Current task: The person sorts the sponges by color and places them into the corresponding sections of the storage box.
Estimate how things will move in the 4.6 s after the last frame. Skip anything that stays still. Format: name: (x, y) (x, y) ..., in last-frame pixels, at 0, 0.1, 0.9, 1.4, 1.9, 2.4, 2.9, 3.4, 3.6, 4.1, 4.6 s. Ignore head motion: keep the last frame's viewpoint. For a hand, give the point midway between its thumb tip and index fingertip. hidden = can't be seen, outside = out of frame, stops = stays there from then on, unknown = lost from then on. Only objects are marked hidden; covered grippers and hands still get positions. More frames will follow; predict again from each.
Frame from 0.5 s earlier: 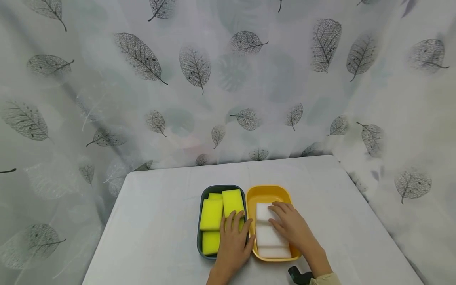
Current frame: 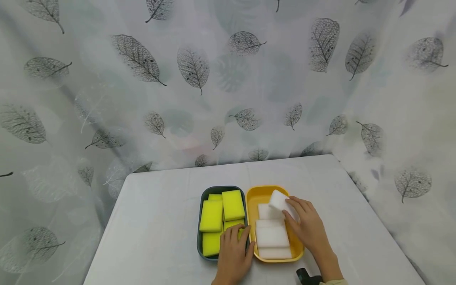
white sponge: (281, 203) (287, 201) (311, 208) (309, 212) (308, 212) (310, 214) stops
left hand: (255, 235) (255, 235) (255, 234) (254, 235) (255, 235) (244, 232) (206, 229) (199, 230) stops
right hand: (288, 208) (293, 206) (315, 212) (314, 217) (313, 216) (300, 211) (286, 217) (277, 228) (275, 231) (271, 236) (271, 238)

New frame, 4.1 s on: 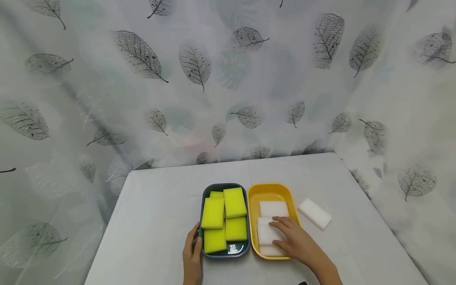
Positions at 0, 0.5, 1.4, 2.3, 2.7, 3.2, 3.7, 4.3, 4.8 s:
white sponge: (272, 234) (272, 232) (289, 222) (335, 210) (341, 211) (344, 213) (342, 216) (342, 217) (346, 218)
right hand: (273, 234) (273, 236) (292, 222) (339, 213) (345, 215) (350, 218) (349, 220) (345, 218) (317, 217)

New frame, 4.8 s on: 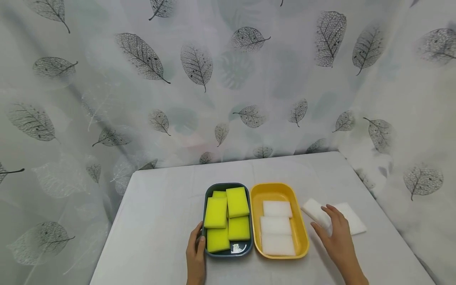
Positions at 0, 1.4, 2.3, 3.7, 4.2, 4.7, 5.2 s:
white sponge: (277, 208) (277, 208) (273, 206) (273, 209) (283, 195) (303, 181) (317, 180)
right hand: (321, 216) (277, 214) (274, 214) (276, 205) (290, 190) (313, 180) (326, 179)

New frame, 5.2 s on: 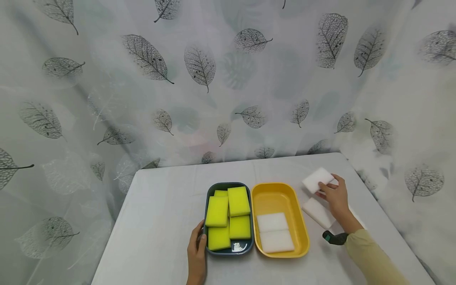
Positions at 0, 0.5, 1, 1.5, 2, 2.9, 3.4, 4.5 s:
yellow sponge: (217, 211) (217, 211) (217, 211) (217, 211) (218, 211) (217, 209) (217, 208) (186, 216)
right hand: (327, 179) (327, 183) (328, 184) (329, 184) (319, 186) (282, 210) (275, 218) (280, 213)

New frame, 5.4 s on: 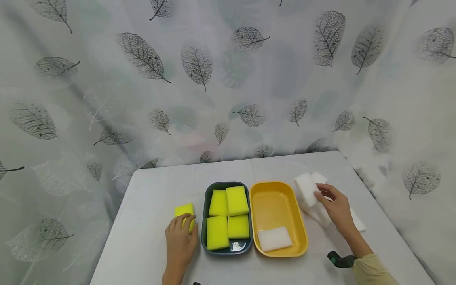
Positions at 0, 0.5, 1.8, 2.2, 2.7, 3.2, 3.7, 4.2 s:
white sponge: (308, 189) (324, 197) (329, 240) (330, 240) (332, 240) stops
yellow sponge: (237, 200) (237, 200) (237, 199) (233, 203) (201, 216) (173, 231) (163, 235) (160, 240)
left hand: (198, 222) (217, 211) (239, 205) (233, 210) (202, 226) (175, 241) (164, 246) (161, 250)
right hand: (318, 189) (335, 198) (341, 238) (343, 236) (316, 227) (293, 229) (286, 233) (278, 236)

